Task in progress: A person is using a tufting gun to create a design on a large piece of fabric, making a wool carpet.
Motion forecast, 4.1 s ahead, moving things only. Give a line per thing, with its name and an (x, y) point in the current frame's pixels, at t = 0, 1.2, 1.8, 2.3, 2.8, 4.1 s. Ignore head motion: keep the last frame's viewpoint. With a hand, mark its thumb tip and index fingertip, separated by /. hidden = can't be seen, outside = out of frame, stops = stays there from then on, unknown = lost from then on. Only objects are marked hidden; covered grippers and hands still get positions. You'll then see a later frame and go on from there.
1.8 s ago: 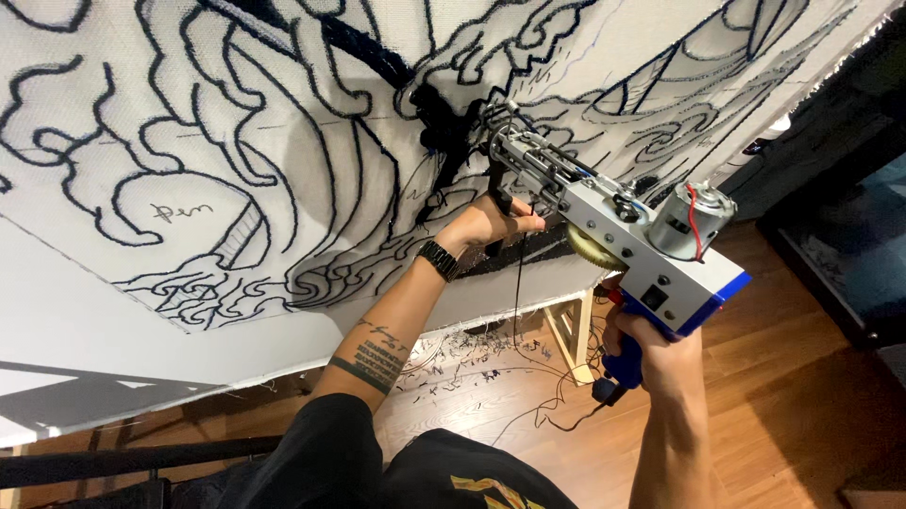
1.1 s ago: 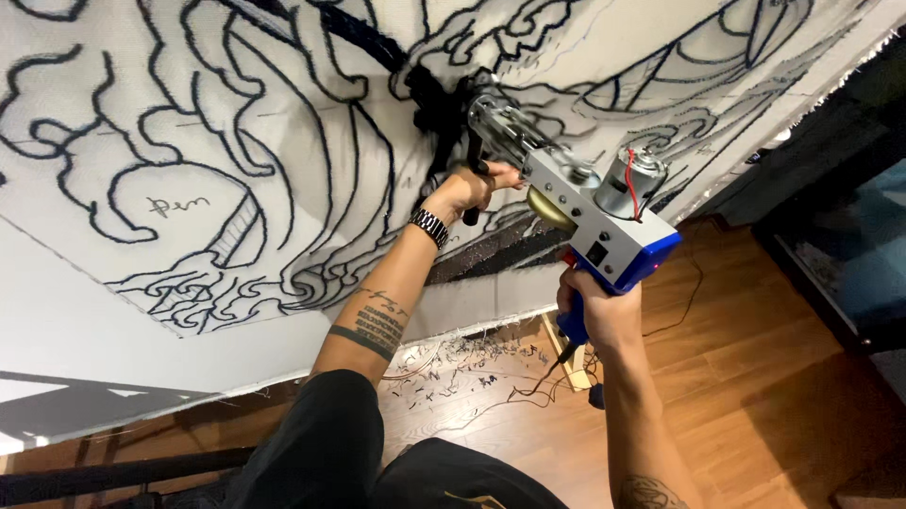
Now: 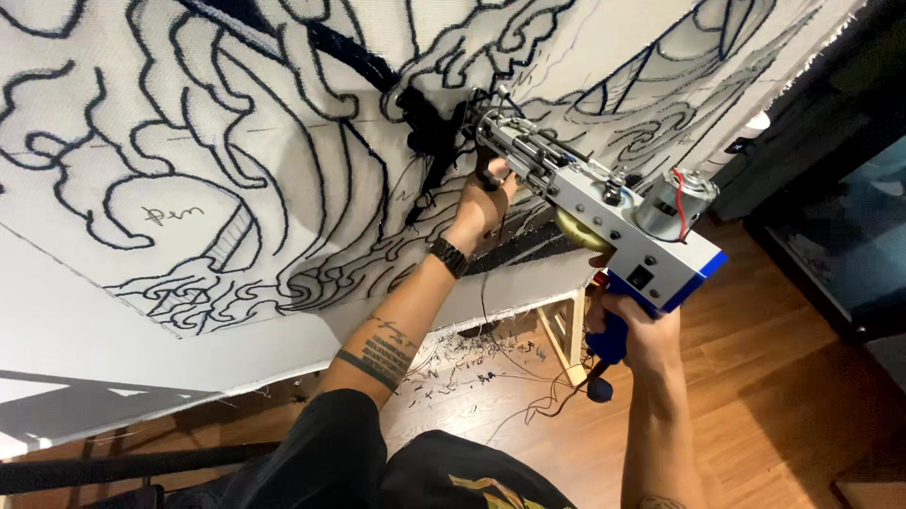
silver and blue tufting gun: (616, 230) (615, 247) (596, 225) (572, 201) (585, 191) (622, 239)
left hand: (514, 171)/(510, 172) (526, 212)/(527, 224) (527, 195)/(522, 194) (513, 167)/(505, 161) (509, 161)/(512, 157) (546, 210)/(536, 220)
right hand: (601, 301)/(595, 280) (605, 314)/(599, 324) (582, 293)/(587, 278) (557, 266)/(555, 254) (565, 257)/(559, 250) (614, 310)/(609, 295)

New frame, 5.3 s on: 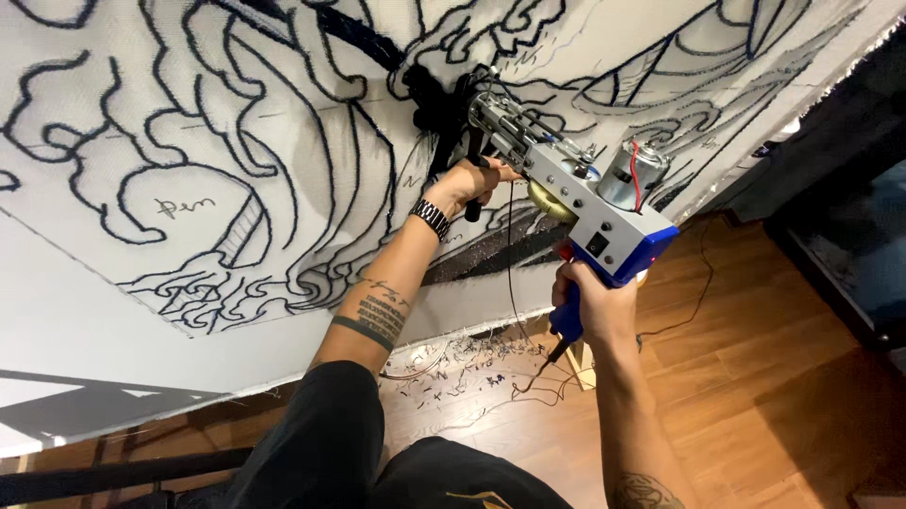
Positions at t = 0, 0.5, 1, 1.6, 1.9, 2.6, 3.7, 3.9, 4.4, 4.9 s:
silver and blue tufting gun: (585, 202) (597, 191) (617, 211) (647, 259) (628, 242) (580, 196) (604, 179) (620, 197) (674, 258) (618, 243)
left hand: (517, 174)/(511, 170) (521, 168)/(526, 161) (537, 181)/(529, 184) (563, 227)/(557, 227) (553, 218)/(545, 216) (522, 167)/(510, 175) (532, 149)/(532, 143) (538, 165)/(535, 167) (566, 201)/(557, 212) (527, 206)/(523, 207)
right hand: (563, 272)/(563, 263) (570, 265)/(574, 257) (595, 282)/(595, 262) (634, 329)/(630, 341) (611, 314)/(614, 307) (558, 268)/(555, 252) (580, 253)/(574, 235) (600, 266)/(598, 253) (663, 330)/(655, 318) (610, 318)/(603, 297)

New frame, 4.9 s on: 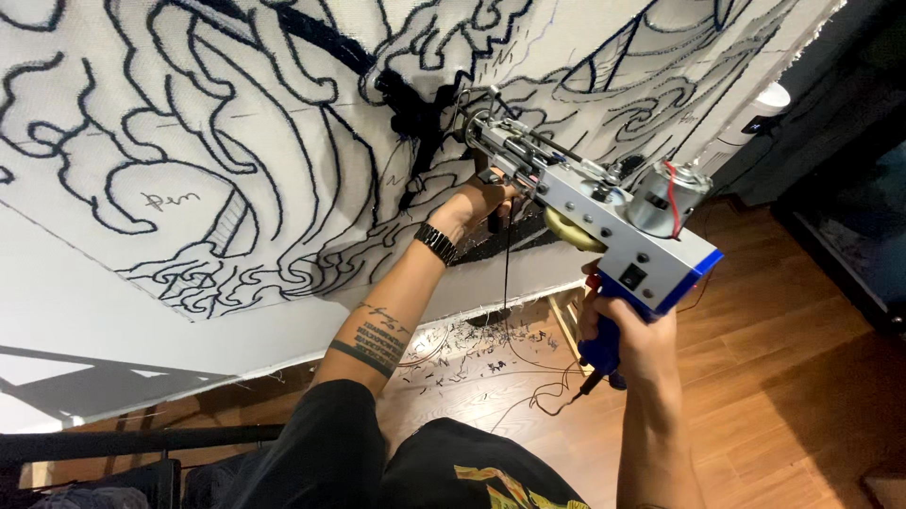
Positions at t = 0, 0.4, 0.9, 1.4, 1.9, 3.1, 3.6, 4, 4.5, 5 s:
silver and blue tufting gun: (606, 228) (590, 224) (587, 230) (594, 239) (592, 242) (564, 202) (576, 191) (585, 184) (593, 185) (654, 242)
left hand: (519, 192)/(514, 193) (522, 182)/(515, 187) (525, 184)/(515, 194) (529, 192)/(510, 204) (527, 194)/(510, 205) (491, 156)/(487, 162) (499, 147)/(495, 150) (508, 138)/(504, 137) (515, 136)/(516, 128) (556, 186)/(544, 186)
right hand: (591, 302)/(585, 281) (572, 292)/(571, 269) (566, 296)/(559, 276) (578, 308)/(577, 288) (572, 311)/(569, 287) (528, 268)/(525, 252) (536, 261)/(533, 243) (551, 256)/(549, 239) (566, 247)/(562, 229) (633, 307)/(625, 302)

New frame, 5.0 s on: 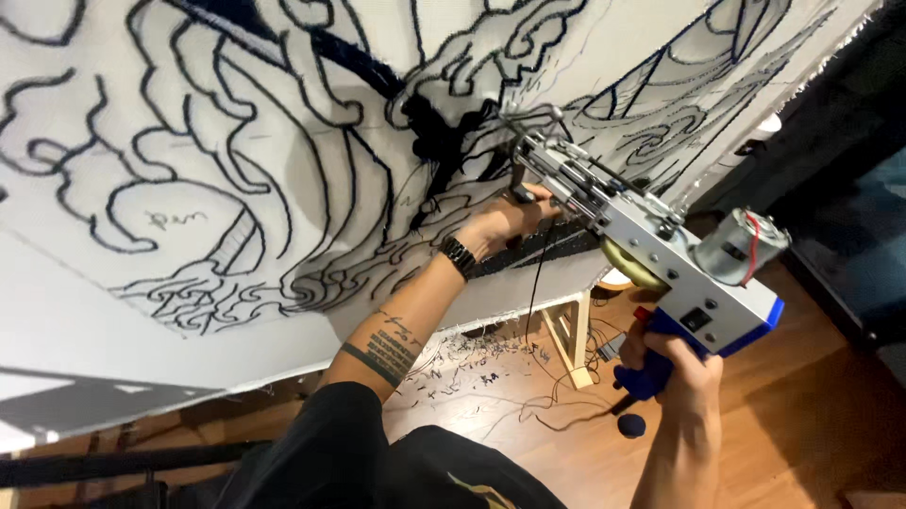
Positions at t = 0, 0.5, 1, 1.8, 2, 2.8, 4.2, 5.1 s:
silver and blue tufting gun: (662, 266) (692, 299) (694, 295) (682, 310) (670, 313) (657, 335) (609, 284) (612, 251)
left hand: (561, 205)/(549, 204) (558, 236)/(541, 206) (457, 102)/(452, 103) (423, 272)/(420, 257) (479, 277)/(467, 264) (560, 282)/(535, 292) (517, 241)/(513, 234) (522, 200)/(505, 208)
right hand: (645, 333)/(636, 327) (681, 369)/(677, 337) (684, 365)/(678, 335) (672, 379)/(672, 354) (663, 384)/(660, 357) (662, 409)/(662, 389) (593, 347)/(588, 330) (588, 318)/(583, 299)

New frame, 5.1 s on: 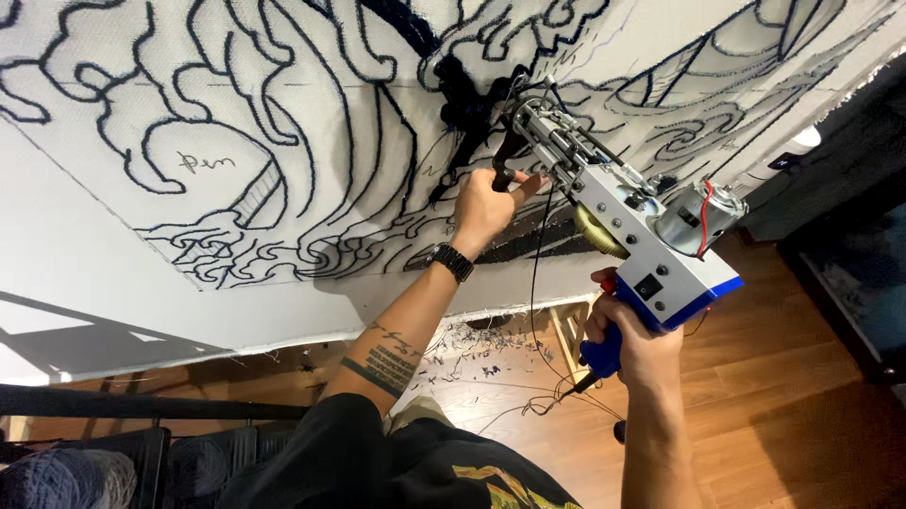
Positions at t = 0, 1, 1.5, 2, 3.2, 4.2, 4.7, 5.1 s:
silver and blue tufting gun: (630, 238) (611, 186) (614, 182) (624, 173) (666, 253) (647, 223) (644, 234) (650, 242)
left hand: (544, 179)/(525, 187) (521, 142)/(487, 162) (527, 136)/(489, 159) (540, 132)/(517, 143) (565, 197)/(564, 198) (554, 190)/(550, 190) (563, 191)/(556, 190) (563, 190)/(557, 191)
right hand: (599, 302)/(596, 283) (561, 247)/(560, 237) (566, 244)/(565, 238) (588, 240)/(589, 233) (639, 318)/(635, 293) (621, 295)/(621, 274) (622, 302)/(618, 285) (625, 302)/(622, 285)

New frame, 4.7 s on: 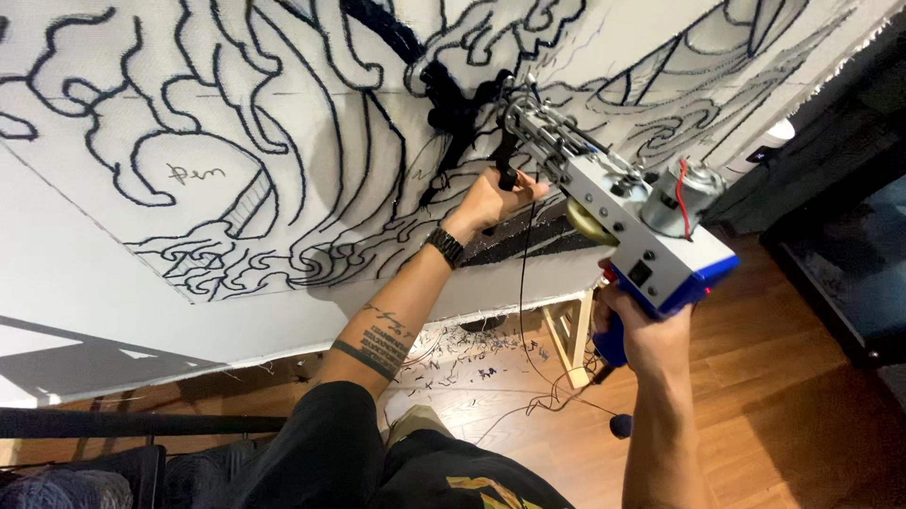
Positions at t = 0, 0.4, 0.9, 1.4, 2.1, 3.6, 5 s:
silver and blue tufting gun: (626, 225) (631, 233) (630, 233) (625, 214) (596, 178) (629, 209) (631, 214)
left hand: (547, 188)/(540, 187) (547, 186)/(540, 187) (544, 190)/(536, 190) (541, 181)/(532, 183) (531, 150)/(514, 152) (554, 152)/(544, 147) (543, 179)/(533, 179)
right hand: (606, 291)/(602, 274) (609, 290)/(605, 274) (611, 294)/(605, 278) (604, 284)/(599, 268) (567, 242)/(567, 236) (601, 269)/(604, 264) (610, 283)/(608, 261)

